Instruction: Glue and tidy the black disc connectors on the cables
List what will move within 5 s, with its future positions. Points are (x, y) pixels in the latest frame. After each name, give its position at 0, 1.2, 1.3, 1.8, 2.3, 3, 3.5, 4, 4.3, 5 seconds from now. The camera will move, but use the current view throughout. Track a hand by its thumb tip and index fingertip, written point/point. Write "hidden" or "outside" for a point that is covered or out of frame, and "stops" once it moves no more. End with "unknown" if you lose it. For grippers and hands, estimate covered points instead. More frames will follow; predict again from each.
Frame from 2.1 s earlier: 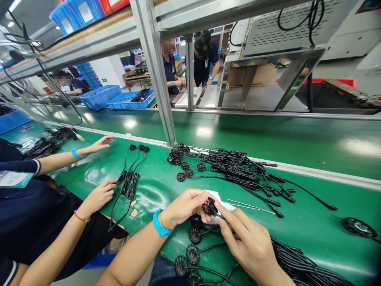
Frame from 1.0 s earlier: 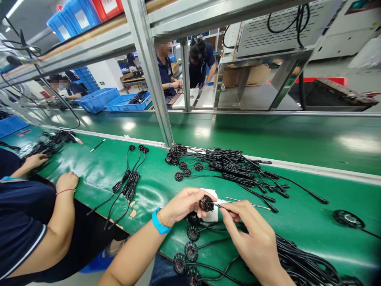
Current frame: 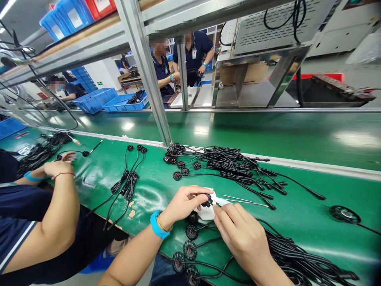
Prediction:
left hand: (209, 197)/(214, 193) (209, 192)/(216, 197) (210, 194)/(216, 195) (214, 204)/(216, 195) (213, 202)/(217, 189) (214, 205)/(217, 191) (213, 202)/(215, 189) (215, 205)/(216, 190) (214, 204)/(215, 191) (215, 215)/(215, 200)
right hand: (218, 212)/(213, 209) (218, 212)/(213, 210) (218, 212)/(214, 211) (214, 211)/(209, 207) (217, 209)/(218, 212) (218, 207)/(217, 210) (220, 208)/(220, 204) (221, 208)/(221, 207) (220, 209)/(220, 208) (220, 211)/(222, 213)

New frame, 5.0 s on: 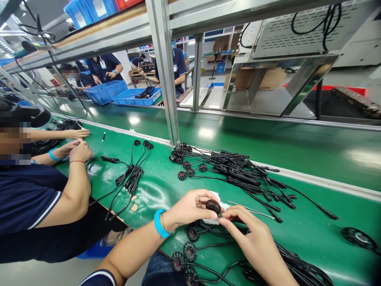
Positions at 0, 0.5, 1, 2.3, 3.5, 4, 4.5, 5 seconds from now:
black cable with disc connector: (213, 207) (206, 214) (201, 208) (201, 203) (202, 206) (203, 206) stops
small white glue bottle: (225, 207) (234, 206) (247, 206) (247, 214) (233, 211) (225, 208) stops
left hand: (221, 219)/(221, 204) (215, 227)/(217, 215) (209, 218)/(208, 205) (209, 210)/(204, 198) (209, 215)/(206, 202) (208, 213)/(208, 201) (205, 218)/(209, 207) (208, 217)/(211, 205)
right hand: (225, 216)/(227, 218) (231, 206)/(231, 203) (240, 204)/(241, 202) (243, 216)/(242, 214) (224, 212)/(224, 207) (214, 217)/(213, 218) (213, 220)/(215, 223) (215, 217)/(217, 224)

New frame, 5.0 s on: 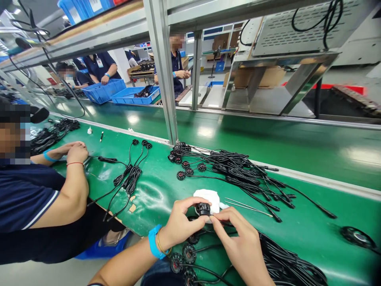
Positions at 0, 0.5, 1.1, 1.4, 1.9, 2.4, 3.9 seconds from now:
long metal tweezers: (249, 207) (249, 207) (228, 223) (222, 229) (219, 220) (223, 218) (228, 230)
right hand: (215, 218)/(217, 225) (253, 208)/(252, 210) (219, 221)/(216, 218) (214, 222)/(209, 220) (212, 216)/(207, 213) (216, 215)/(207, 215) (213, 221)/(212, 218)

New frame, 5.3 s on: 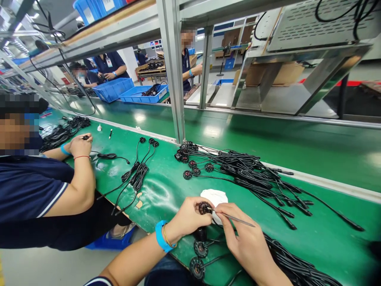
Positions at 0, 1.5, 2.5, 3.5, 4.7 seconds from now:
black cable with disc connector: (204, 208) (207, 212) (208, 210) (212, 210) (198, 236)
long metal tweezers: (233, 218) (261, 215) (269, 199) (259, 209) (259, 209)
bundle of black cables with disc connectors: (274, 264) (274, 264) (274, 264) hidden (269, 273)
left hand: (212, 221)/(219, 213) (212, 225)/(218, 216) (214, 226)/(219, 214) (218, 219)/(212, 209) (210, 253)/(216, 229)
right hand: (223, 215)/(217, 213) (237, 216)/(231, 215) (258, 206)/(253, 204) (225, 224)/(222, 227) (290, 280)/(276, 240)

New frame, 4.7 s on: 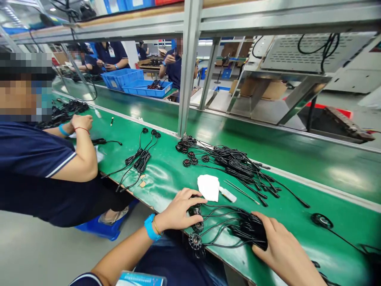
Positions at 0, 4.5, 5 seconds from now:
bundle of black cables with disc connectors: (247, 227) outside outside

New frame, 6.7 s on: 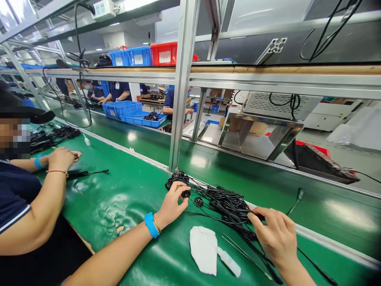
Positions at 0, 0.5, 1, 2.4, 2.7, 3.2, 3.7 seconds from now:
black cable with disc connector: (185, 193) (185, 274) (192, 279) (201, 266) (201, 266) (202, 264) (200, 263)
left hand: (185, 198)/(190, 190) outside/(204, 257) (193, 285)/(197, 263) (198, 247)/(207, 263) (200, 252)/(207, 261) (201, 253)/(208, 251) (210, 275)/(209, 258)

